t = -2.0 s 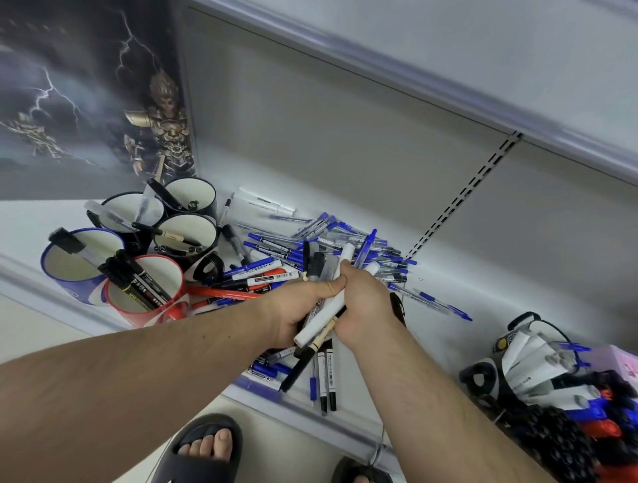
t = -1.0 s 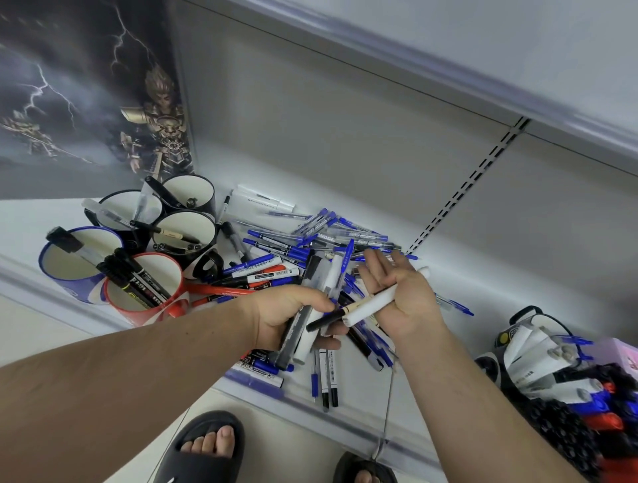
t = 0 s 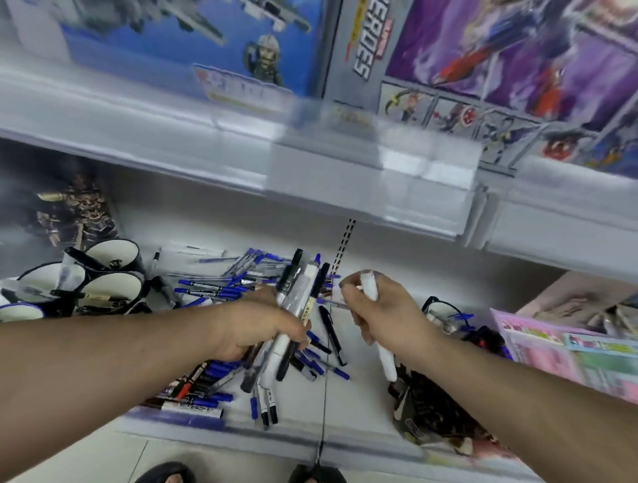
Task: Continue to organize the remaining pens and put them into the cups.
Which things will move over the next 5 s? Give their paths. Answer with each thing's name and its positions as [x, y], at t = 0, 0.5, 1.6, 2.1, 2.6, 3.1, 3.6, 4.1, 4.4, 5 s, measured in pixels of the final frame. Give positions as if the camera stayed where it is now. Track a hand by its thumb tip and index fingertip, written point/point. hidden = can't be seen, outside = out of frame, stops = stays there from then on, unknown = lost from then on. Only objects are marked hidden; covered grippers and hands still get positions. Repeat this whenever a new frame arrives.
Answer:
bunch of assorted pens and markers: [287, 319] [327, 329] [312, 350] [342, 332] [334, 338] [331, 341] [331, 340] [336, 337] [335, 337] [340, 340]
white markers: [379, 324] [419, 335] [383, 331] [476, 316] [448, 333] [429, 337] stops
clear gray pens: hidden hidden hidden [350, 306] [341, 314] [338, 316] [340, 318] [345, 319] [345, 317] [350, 316]
blue and clear pens: hidden hidden hidden [351, 282] [343, 289] [341, 292] [343, 291] [350, 291] [350, 290] [363, 306]
black and beige pens: [304, 319] [336, 343] hidden hidden hidden hidden hidden hidden hidden hidden
left hand: [311, 347]/[297, 318] [333, 369]/[340, 338] [349, 335]/[348, 348] [372, 329]/[365, 324] [363, 334]/[355, 335] [360, 338]/[350, 335] [360, 342]/[348, 336] [363, 347]/[354, 336] [359, 347]/[354, 340] [368, 365]/[366, 353]
right hand: [342, 286]/[342, 294] [366, 317]/[364, 286] [383, 299]/[384, 292] [488, 270]/[480, 274] [435, 308]/[441, 318] [438, 313]/[467, 299] [426, 324]/[434, 289] [430, 342]/[429, 327] [421, 335]/[431, 312] [339, 327]/[355, 290]

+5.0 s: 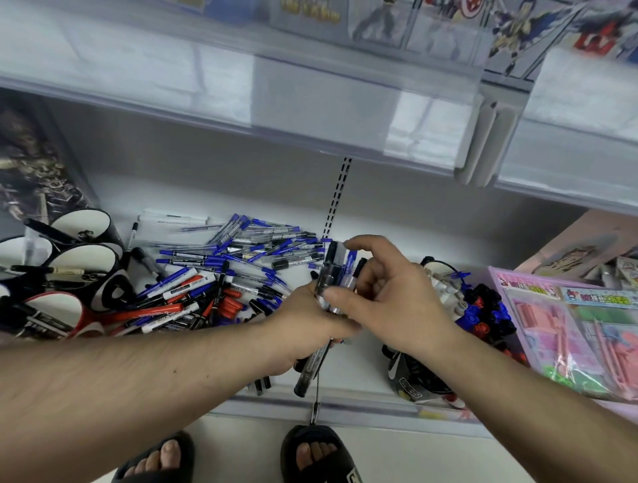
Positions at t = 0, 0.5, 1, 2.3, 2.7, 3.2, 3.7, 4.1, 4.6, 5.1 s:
bunch of assorted pens and markers: [327, 304] [317, 313] [289, 305] [96, 330] outside outside outside outside [161, 335] [259, 324]
clear gray pens: [337, 279] [337, 310] [395, 311] [228, 256] [106, 222] [35, 237] [18, 257] stops
blue and clear pens: [351, 267] [337, 281] [312, 269] [86, 292] outside outside outside outside [166, 279] [328, 273]
black and beige pens: hidden hidden [295, 325] [103, 352] outside outside outside [2, 352] [175, 365] [259, 350]
left hand: [357, 328]/[355, 316] [355, 336]/[348, 332] [320, 313]/[320, 320] [129, 328]/[130, 331] [10, 317]/[27, 313] outside outside [15, 318]/[33, 311] [196, 336]/[216, 341] [292, 328]/[289, 336]
right hand: [322, 290]/[338, 250] [342, 300]/[328, 247] [395, 258]/[376, 256] [255, 215]/[250, 231] [122, 178]/[118, 193] [35, 196]/[50, 206] outside/[6, 224] outside [158, 305]/[188, 296] [344, 249]/[353, 251]

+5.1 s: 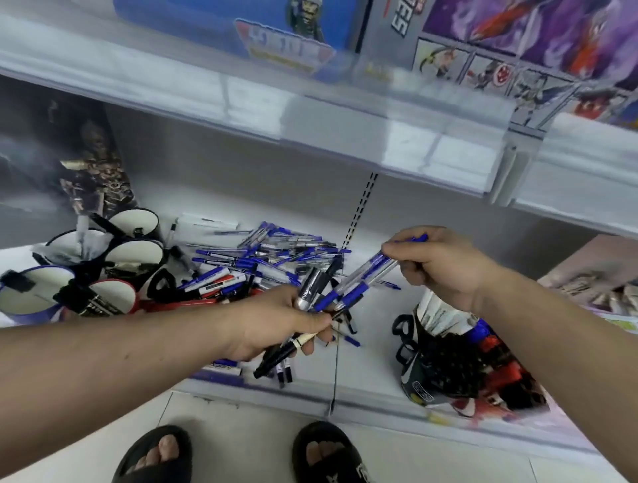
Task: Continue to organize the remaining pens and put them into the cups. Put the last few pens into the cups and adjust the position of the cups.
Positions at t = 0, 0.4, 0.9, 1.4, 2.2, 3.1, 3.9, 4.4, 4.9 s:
bunch of assorted pens and markers: [302, 314] [350, 307] [348, 297] [346, 300] [328, 312] [131, 315] [38, 315] outside [24, 287]
blue and clear pens: [367, 273] [401, 298] [497, 274] [469, 288] stops
black and beige pens: [302, 337] [350, 326] [357, 309] [354, 314] [346, 318] [214, 253] [133, 261] [135, 269] [135, 269]
left hand: [330, 320]/[328, 326] [374, 319]/[375, 323] [376, 289]/[379, 292] [371, 294]/[374, 289] [359, 298]/[368, 303] [161, 290]/[165, 297] [15, 269]/[41, 271] outside [35, 305]/outside
right hand: [378, 255]/[386, 257] [411, 266]/[408, 277] [534, 257]/[529, 275] [467, 279]/[469, 285] [362, 267]/[352, 271] [243, 224]/[231, 224] [145, 255]/[140, 260] [111, 236]/[129, 224] [169, 239]/[183, 238]

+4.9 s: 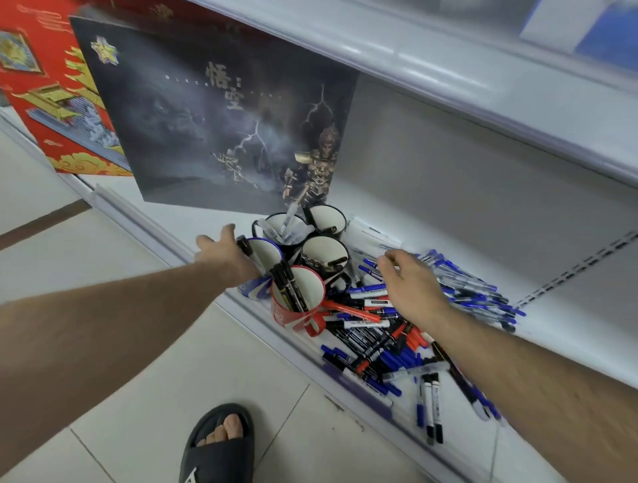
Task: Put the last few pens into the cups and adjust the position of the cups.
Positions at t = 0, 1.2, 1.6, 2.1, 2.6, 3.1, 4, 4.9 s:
bunch of blue and black pens: [503, 391] [503, 391] [491, 389] [495, 395] outside hidden hidden hidden
white markers with black caps: [433, 406] [433, 406] [433, 406] [485, 400] [561, 391] outside hidden outside
left hand: [258, 273]/[230, 232] [406, 371]/[411, 335] [416, 377]/[425, 344] [417, 386]/[423, 358] [491, 372]/[477, 364] outside outside outside
right hand: [380, 254]/[381, 253] [423, 398]/[471, 368] [433, 396]/[462, 359] [451, 400]/[458, 385] [531, 427]/[534, 421] [589, 472]/[608, 467] outside/[519, 410] outside

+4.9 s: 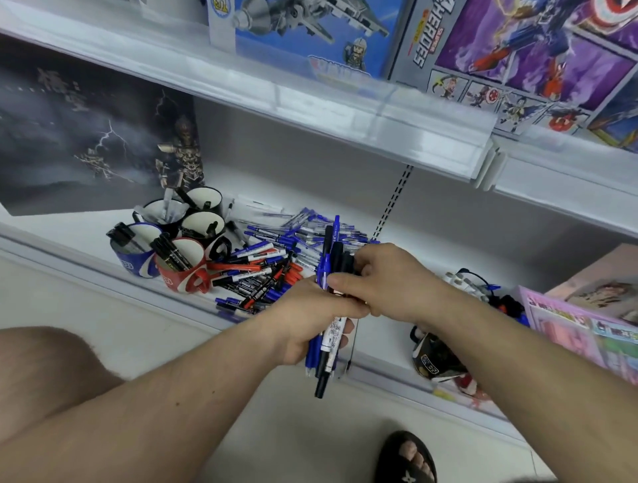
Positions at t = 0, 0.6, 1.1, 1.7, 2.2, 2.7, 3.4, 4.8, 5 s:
bunch of blue and black pens: [328, 304] [345, 305] [373, 301] [408, 310] [359, 298] [251, 279] [119, 216] [362, 284] [376, 292]
white markers with black caps: [335, 334] [376, 315] [485, 269] [541, 307] [428, 281] [304, 250] [215, 200] [461, 302] [479, 317]
left hand: [368, 316]/[367, 305] [382, 315]/[379, 298] [405, 302]/[401, 289] [439, 317]/[436, 305] [385, 299]/[387, 292] [277, 277]/[278, 270] [140, 232]/[135, 226] [381, 301]/[384, 293] [396, 311]/[399, 301]
right hand: [325, 276]/[351, 287] [383, 274]/[388, 250] [531, 252]/[526, 249] [583, 300]/[573, 291] [465, 272]/[459, 267] [337, 245]/[329, 237] [235, 191]/[230, 187] [504, 294]/[493, 292] [523, 306]/[507, 306]

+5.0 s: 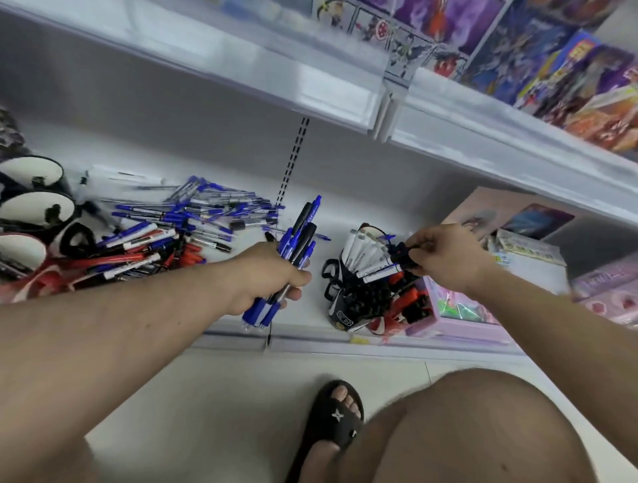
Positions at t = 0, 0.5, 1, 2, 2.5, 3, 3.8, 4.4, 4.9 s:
bunch of blue and black pens: [285, 264] [271, 265] [273, 267] [271, 256] [283, 261] [284, 227] [314, 240] [308, 243] [313, 247]
blue grip pens: hidden hidden hidden [278, 288] [298, 277] [399, 229] [383, 232] hidden hidden
blue retractable pen: hidden hidden hidden [296, 185] [311, 189] [297, 172] [330, 192] [330, 196] [361, 201]
left hand: [308, 279]/[310, 269] [296, 274]/[295, 263] [296, 277]/[298, 266] [299, 262]/[310, 257] [303, 272]/[322, 262] [308, 235]/[307, 223] [339, 232]/[336, 234] [329, 244]/[336, 238] [340, 249]/[347, 247]
right hand: [417, 252]/[405, 254] [394, 255]/[390, 262] [346, 304]/[355, 275] [289, 235]/[303, 232] [304, 227]/[301, 233] [428, 218]/[422, 221] [397, 227]/[387, 225] [382, 196]/[376, 222] [375, 175]/[368, 177]

